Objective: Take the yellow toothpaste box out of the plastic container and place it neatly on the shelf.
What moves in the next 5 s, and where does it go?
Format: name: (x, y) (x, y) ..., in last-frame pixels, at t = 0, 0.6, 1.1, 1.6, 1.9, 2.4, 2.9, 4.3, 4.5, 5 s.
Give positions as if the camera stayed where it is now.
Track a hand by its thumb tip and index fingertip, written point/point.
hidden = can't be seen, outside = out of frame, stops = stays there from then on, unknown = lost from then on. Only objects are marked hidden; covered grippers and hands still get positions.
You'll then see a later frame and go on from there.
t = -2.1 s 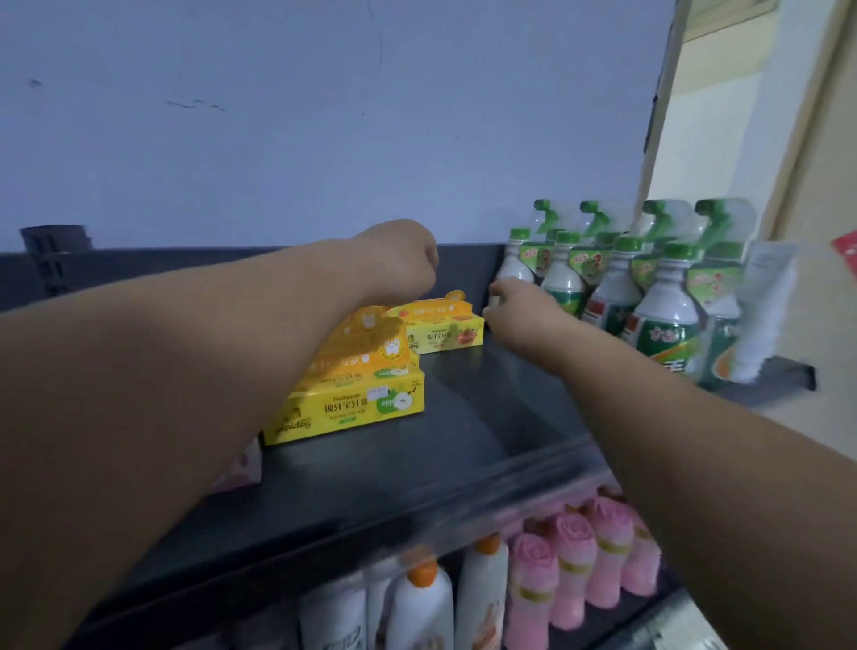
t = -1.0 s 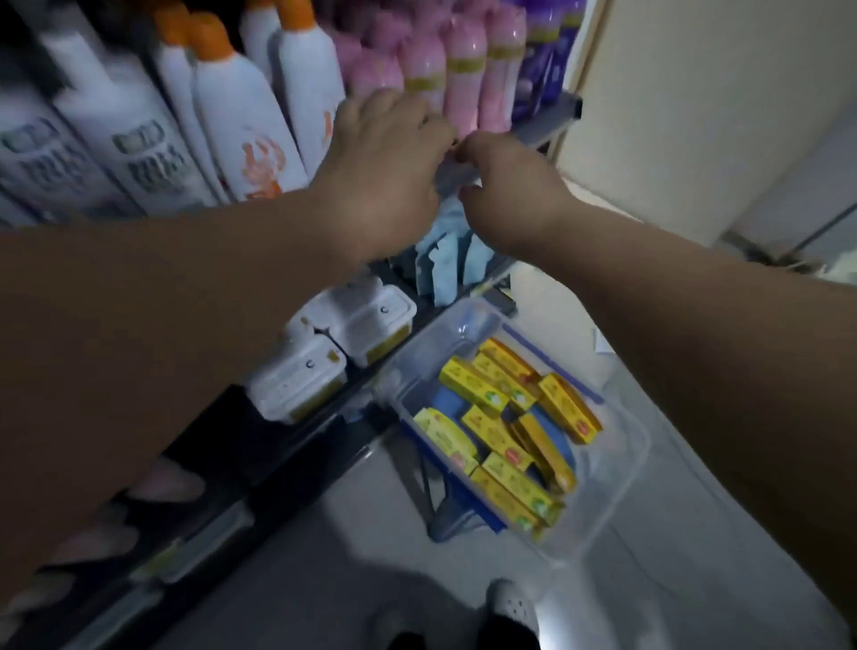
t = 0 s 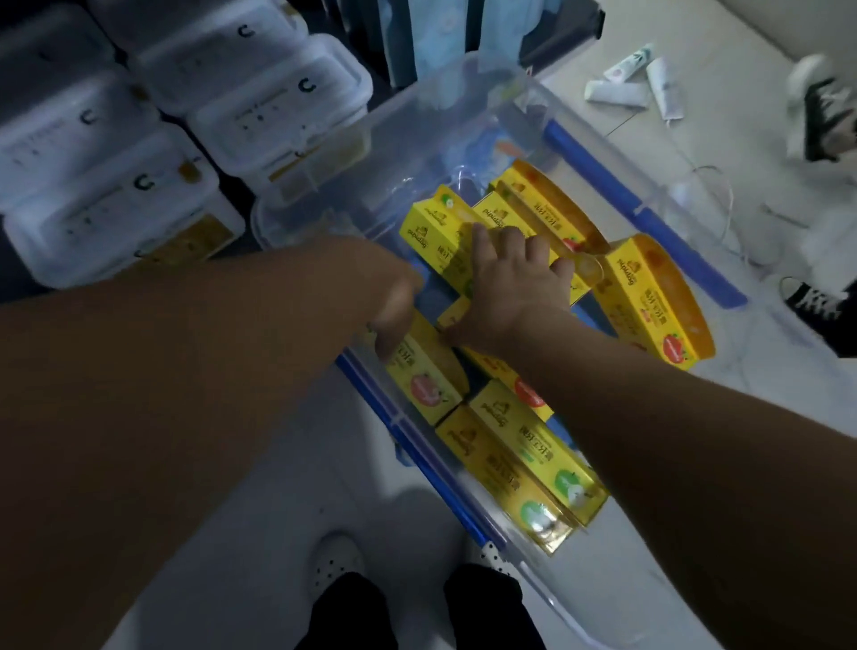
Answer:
pale yellow peach toothpaste box: (418, 369) (411, 340) (373, 276) hidden hidden hidden hidden hidden hidden hidden
yellow strawberry toothpaste box: (502, 369) (517, 371) (526, 367) hidden hidden hidden hidden hidden hidden hidden
yellow green-apple toothpaste box: (445, 241) (445, 237) (454, 181) hidden hidden hidden hidden hidden hidden hidden
left hand: (381, 355)/(407, 282) (380, 340)/(396, 283) (347, 259)/(382, 178) unknown
right hand: (442, 333)/(478, 217) (462, 349)/(458, 246) (449, 300)/(478, 210) unknown

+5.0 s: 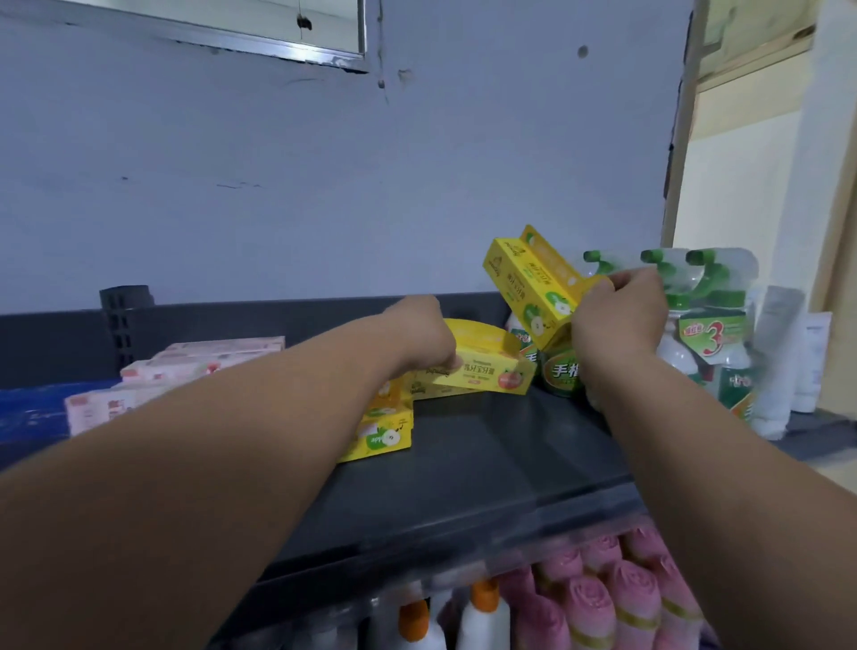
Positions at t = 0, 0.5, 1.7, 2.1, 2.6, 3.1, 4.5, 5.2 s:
pale yellow peach toothpaste box: (471, 362) (461, 388) (470, 376) (470, 376) (470, 376) (470, 376) hidden hidden
yellow green-apple toothpaste box: (538, 285) (520, 326) (338, 459) (345, 454) (340, 461) (340, 461) hidden hidden
left hand: (465, 359)/(440, 331) (429, 382)/(414, 356) (365, 452)/(354, 405) (329, 481)/(336, 401) (371, 456)/(371, 376) outside/(436, 641) outside outside
right hand: (615, 280)/(611, 276) (582, 316)/(578, 318) (414, 368)/(418, 389) (405, 337)/(371, 390) (400, 361)/(393, 390) outside outside outside

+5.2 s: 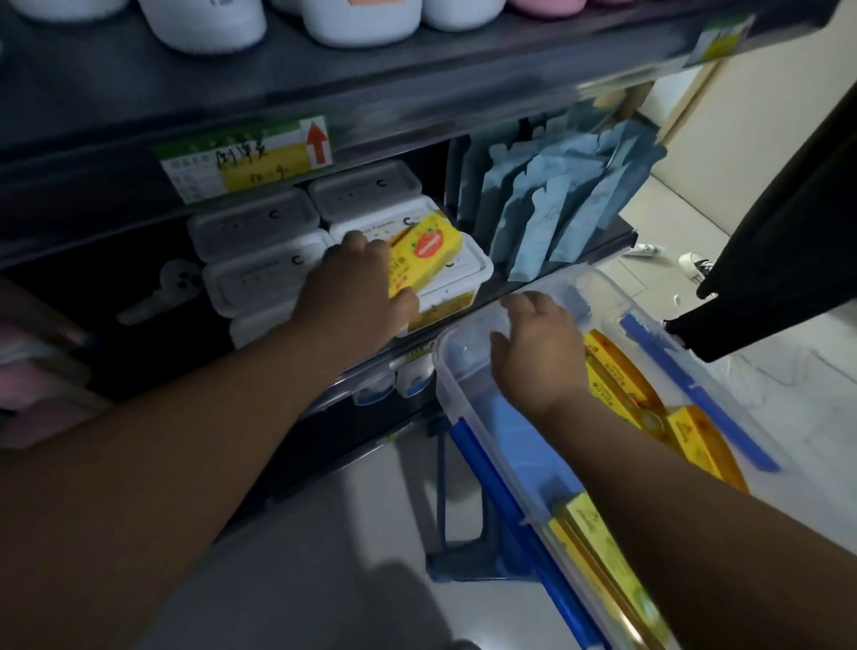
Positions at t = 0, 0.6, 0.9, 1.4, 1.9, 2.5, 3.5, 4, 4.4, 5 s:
yellow strawberry toothpaste box: (418, 255) (581, 335) (573, 346) (571, 339) (570, 327) outside hidden hidden hidden hidden
yellow green-apple toothpaste box: (609, 395) (609, 395) (609, 395) (563, 419) (528, 458) stops
yellow strawberry toothpaste box: (623, 373) (623, 373) (623, 373) (582, 392) (601, 384) outside hidden hidden hidden hidden
left hand: (410, 285)/(379, 264) (570, 366)/(549, 311) (550, 373)/(548, 321) (555, 369)/(551, 321) (554, 360)/(549, 307) outside unknown
right hand: (498, 333)/(508, 302) (585, 426)/(660, 361) (581, 417)/(641, 368) (583, 383)/(585, 386) (620, 385)/(619, 381) outside unknown

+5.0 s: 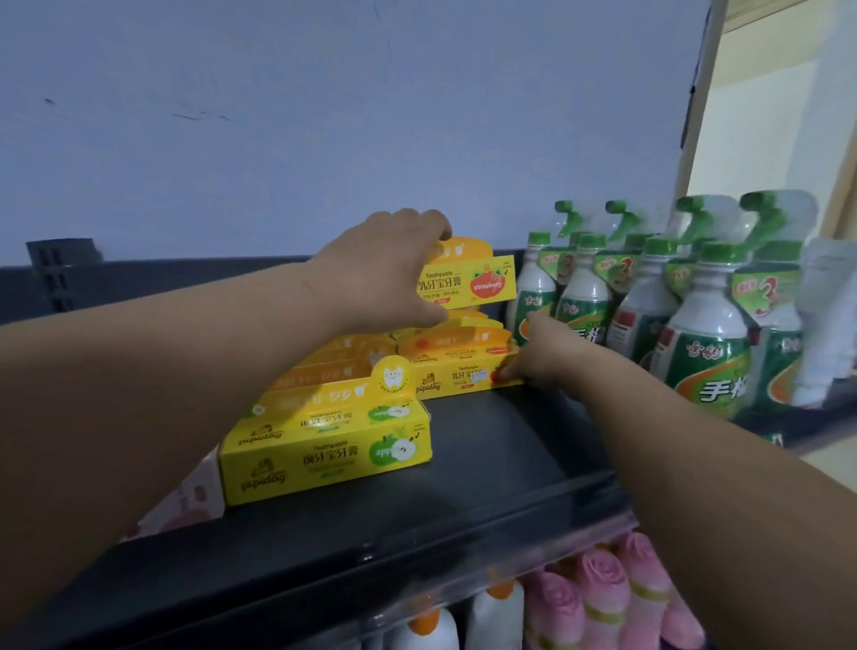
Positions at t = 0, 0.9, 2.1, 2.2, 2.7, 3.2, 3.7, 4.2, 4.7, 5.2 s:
yellow strawberry toothpaste box: (463, 277) (485, 379) stops
yellow strawberry toothpaste box: (459, 365) (474, 340) stops
left hand: (449, 311)/(450, 228) (450, 408)/(469, 330) outside outside outside outside outside outside outside outside
right hand: (496, 378)/(523, 339) (526, 315)/(514, 342) outside outside outside outside outside outside outside outside

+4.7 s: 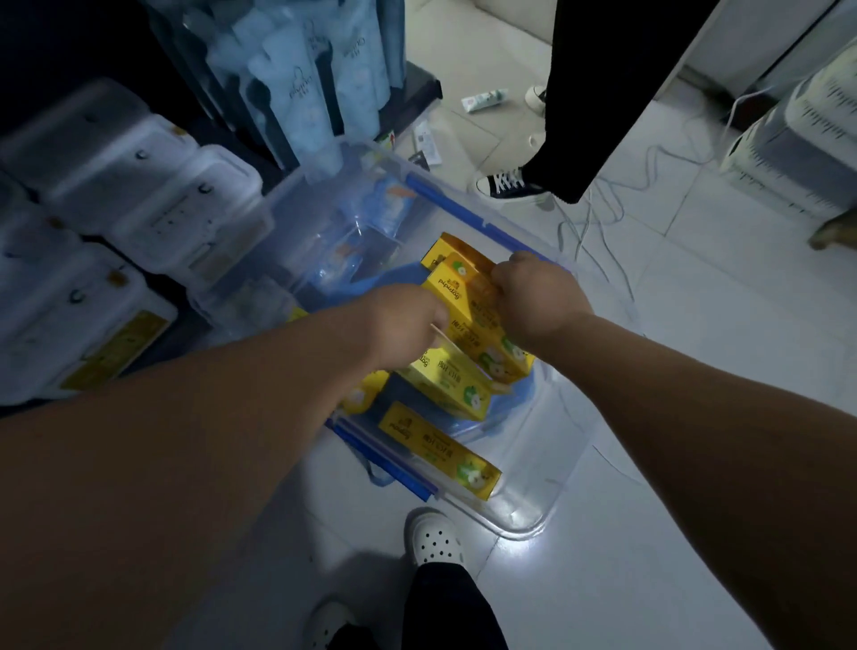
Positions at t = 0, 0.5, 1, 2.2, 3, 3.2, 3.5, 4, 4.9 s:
pair of yellow toothpaste boxes: (475, 311) outside hidden hidden hidden hidden hidden hidden hidden
pale yellow green-apple toothpaste box: (445, 375) (187, 144) hidden hidden hidden hidden hidden hidden hidden
left hand: (440, 333)/(439, 338) outside/(184, 18) unknown
right hand: (502, 289)/(501, 291) outside unknown

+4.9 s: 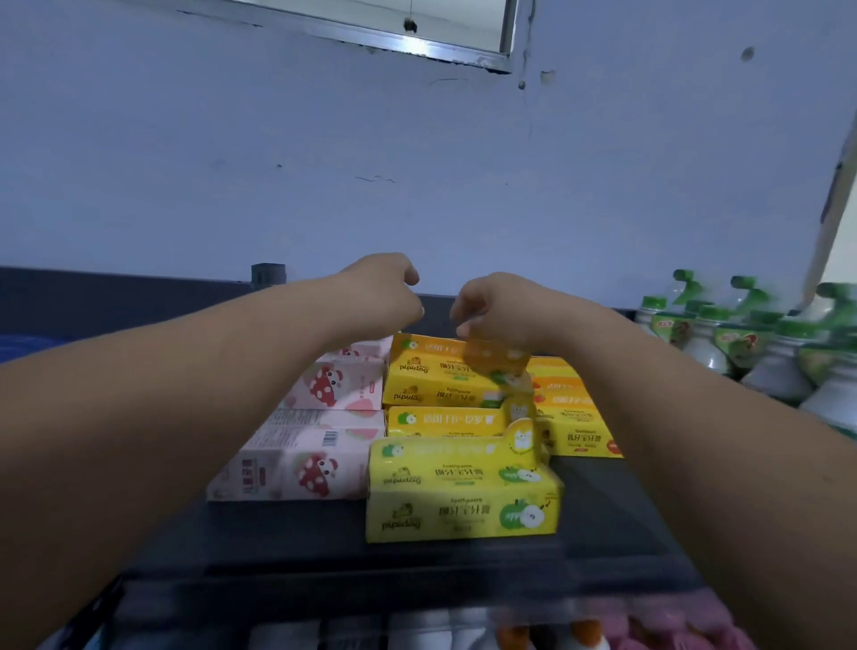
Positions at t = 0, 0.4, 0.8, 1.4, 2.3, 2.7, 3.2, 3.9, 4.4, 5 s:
yellow green-apple toothpaste box: outside outside outside outside outside outside outside outside outside (579, 335)
yellow green-apple toothpaste box: hidden hidden hidden outside outside outside outside outside outside (757, 473)
left hand: (415, 304)/(415, 270) (466, 341)/(479, 306) (594, 645)/(605, 555) outside outside outside outside outside outside (620, 311)/(544, 231)
right hand: (457, 325)/(449, 317) (558, 344)/(542, 333) (669, 624)/(641, 557) outside outside outside outside outside outside (793, 428)/(786, 459)

